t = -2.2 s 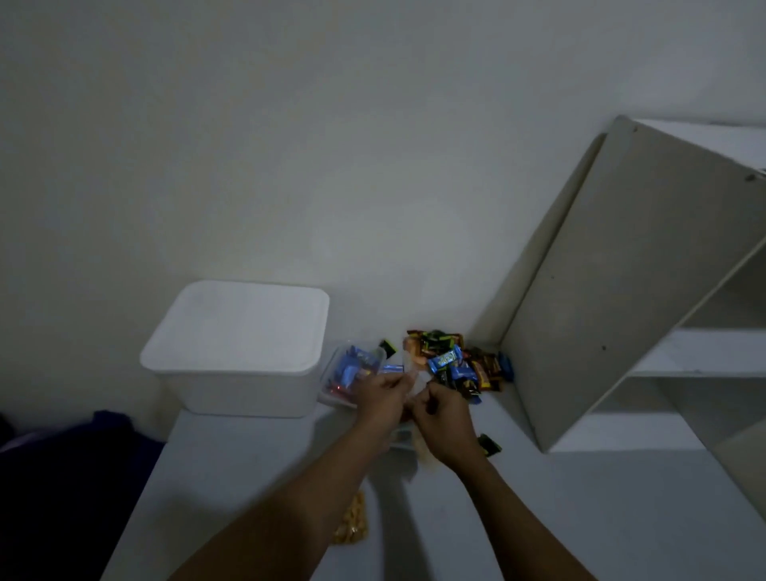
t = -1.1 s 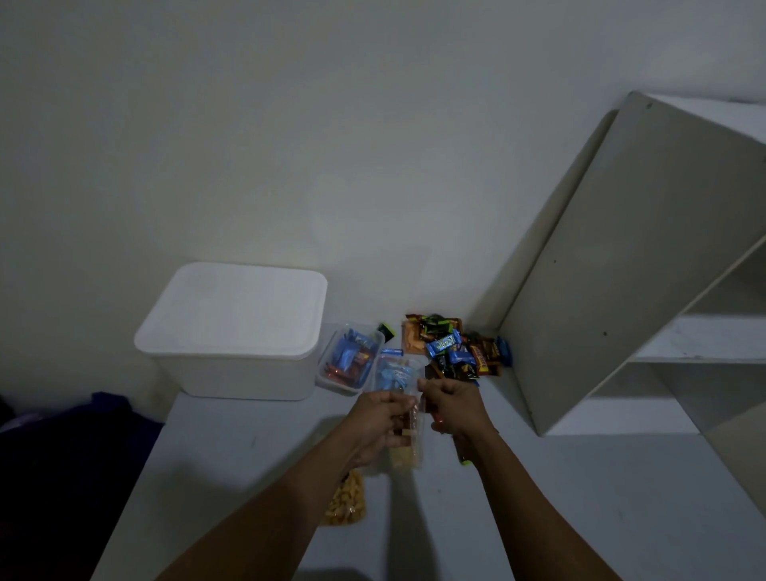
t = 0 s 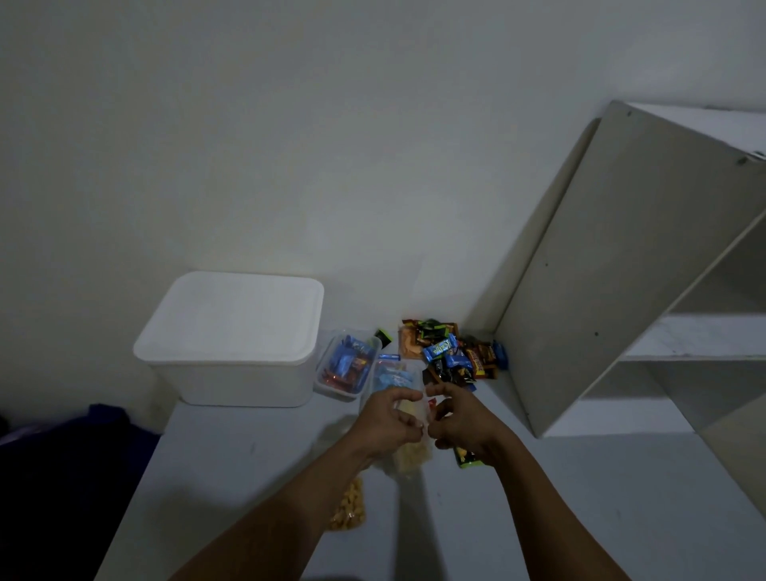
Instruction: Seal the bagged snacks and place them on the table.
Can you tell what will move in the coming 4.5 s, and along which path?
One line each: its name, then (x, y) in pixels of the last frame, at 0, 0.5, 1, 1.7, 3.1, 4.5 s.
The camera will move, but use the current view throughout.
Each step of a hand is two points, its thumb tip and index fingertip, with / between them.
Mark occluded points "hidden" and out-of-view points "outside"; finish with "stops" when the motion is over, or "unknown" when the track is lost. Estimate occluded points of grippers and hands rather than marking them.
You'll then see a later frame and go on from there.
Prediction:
clear bag of pale yellow stick snacks: (412, 441) (416, 448) (412, 521) stops
clear bag of orange snacks: (409, 341) (409, 341) (409, 341) (409, 341) (421, 337) (446, 314)
left hand: (422, 438)/(421, 397) (403, 391)/(395, 382) (407, 544)/(403, 502) (442, 435)/(436, 428) (431, 348)/(413, 332) (447, 299)/(446, 298)
right hand: (426, 435)/(422, 393) (420, 438)/(428, 420) (426, 495)/(448, 469) (469, 435)/(460, 428) (449, 332)/(457, 335) (446, 279)/(446, 279)

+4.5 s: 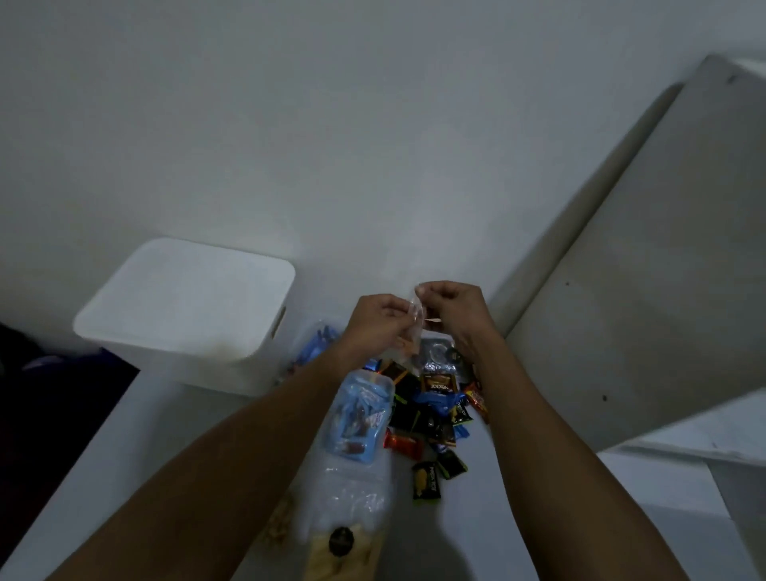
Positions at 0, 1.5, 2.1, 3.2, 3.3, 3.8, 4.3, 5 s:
clear bag of orange snacks: (409, 335) (269, 253) (257, 253) (252, 233) (255, 232) (263, 226) (239, 215) (241, 229)
left hand: (414, 318)/(414, 316) (254, 134)/(269, 145) (267, 140)/(280, 148) (276, 119)/(269, 83) (278, 119)/(269, 76) (266, 99)/(269, 68) (225, 63)/(248, 84) (224, 112)/(234, 113)
right hand: (417, 292)/(415, 293) (288, 146)/(304, 168) (289, 142)/(301, 172) (300, 130)/(305, 159) (285, 136)/(288, 156) (281, 106)/(286, 114) (280, 118)/(282, 129) (295, 188)/(315, 219)

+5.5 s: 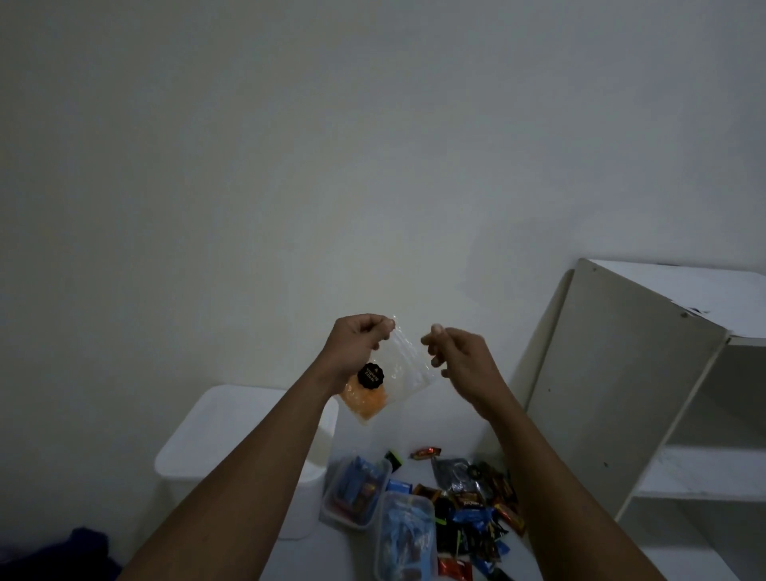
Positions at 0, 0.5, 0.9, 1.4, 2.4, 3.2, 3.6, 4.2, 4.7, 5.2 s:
clear bag of orange snacks: (378, 376) (392, 419) (383, 421) (389, 429) outside outside outside outside outside outside
left hand: (391, 320)/(396, 325) (398, 359)/(391, 372) (391, 403)/(387, 385) (389, 420)/(394, 387) (454, 523)/(457, 512) outside outside outside (481, 499)/(480, 496) (471, 485)/(461, 470)
right hand: (432, 326)/(422, 346) (402, 373)/(393, 382) (400, 379)/(390, 385) (402, 408)/(398, 387) (474, 575)/(477, 558) outside outside outside (508, 491)/(499, 489) (487, 457)/(488, 467)

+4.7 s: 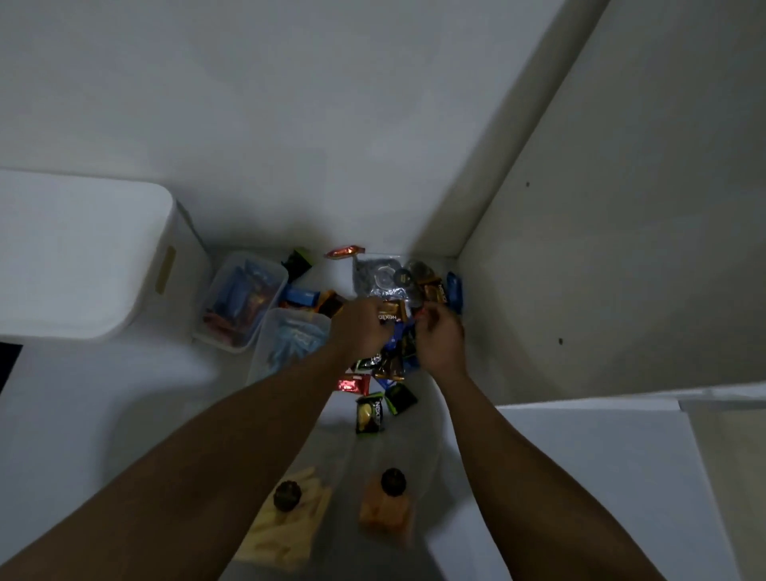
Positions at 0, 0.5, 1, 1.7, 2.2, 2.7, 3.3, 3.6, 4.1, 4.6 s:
clear bag of dark snacks: (387, 277) (392, 280) (377, 261) (268, 211) outside outside outside outside outside outside
left hand: (390, 324)/(390, 320) (391, 296)/(385, 276) (373, 275)/(369, 265) (173, 63)/(191, 62) unknown
right hand: (426, 316)/(418, 311) (422, 261)/(424, 271) (399, 225)/(387, 225) (229, 94)/(241, 44) unknown

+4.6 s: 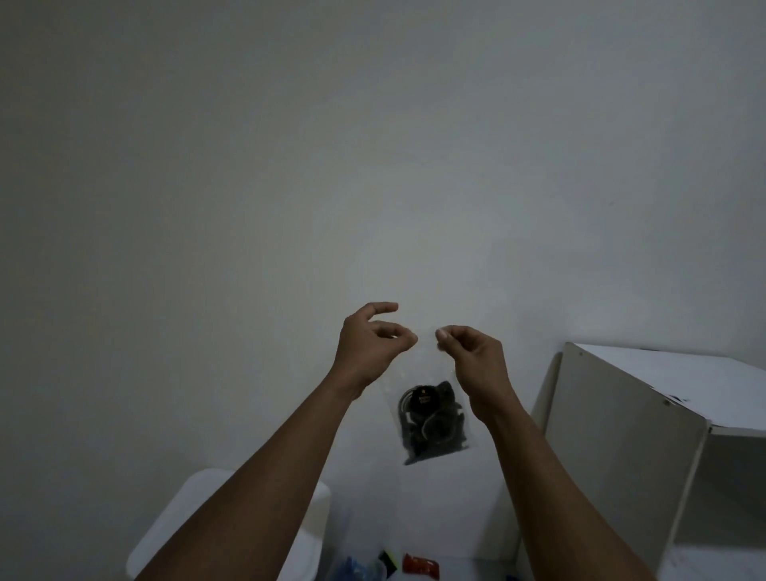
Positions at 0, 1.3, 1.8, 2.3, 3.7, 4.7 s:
clear bag of dark snacks: (429, 407) (427, 390) (401, 417) (399, 428) (407, 544) outside
left hand: (416, 336)/(400, 307) (398, 325)/(383, 301) (400, 336)/(397, 314) (413, 362)/(406, 329) (397, 472)/(385, 469) outside
right hand: (439, 331)/(434, 333) (461, 318)/(451, 323) (433, 346)/(433, 349) (416, 367)/(422, 380) (407, 499)/(407, 502) outside

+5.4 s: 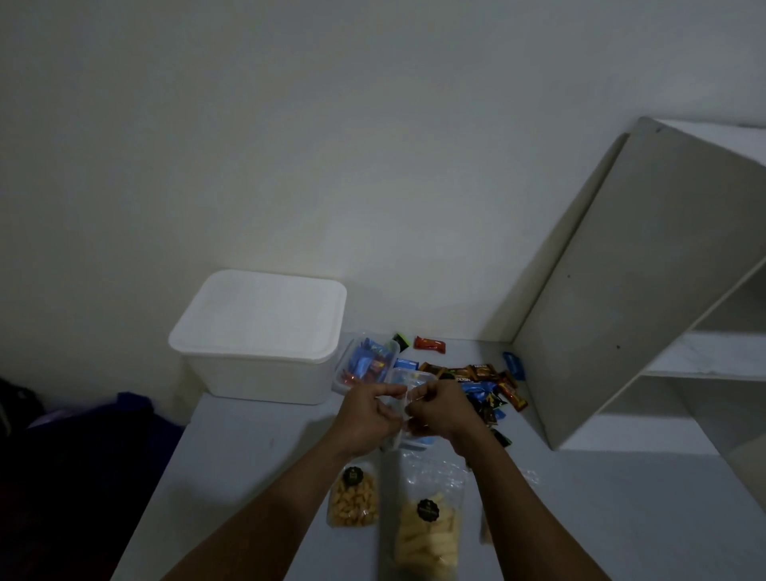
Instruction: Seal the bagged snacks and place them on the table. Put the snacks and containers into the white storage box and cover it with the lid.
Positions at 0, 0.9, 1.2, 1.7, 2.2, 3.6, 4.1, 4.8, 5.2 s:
clear bag of dark snacks: (401, 410) (450, 457) (477, 484) (551, 510) (546, 515) (548, 491) stops
white storage box lid: (263, 314) (263, 314) (263, 314) (263, 314) (263, 314) (270, 320) (263, 296) (264, 282) (237, 350)
left hand: (400, 422)/(404, 389) (453, 409)/(450, 391) (465, 463)/(457, 443) (537, 517)/(537, 498) (529, 485)/(532, 490) (319, 359)/(314, 324) (302, 307)/(296, 288) (227, 334)/(183, 306) (206, 413)/(123, 368)
right hand: (412, 409)/(409, 406) (438, 467)/(437, 437) (500, 478)/(497, 481) (565, 492)/(585, 497) (546, 474)/(545, 466) (303, 371)/(331, 338) (337, 359)/(334, 344) (300, 300)/(319, 264) (271, 412)/(310, 357)

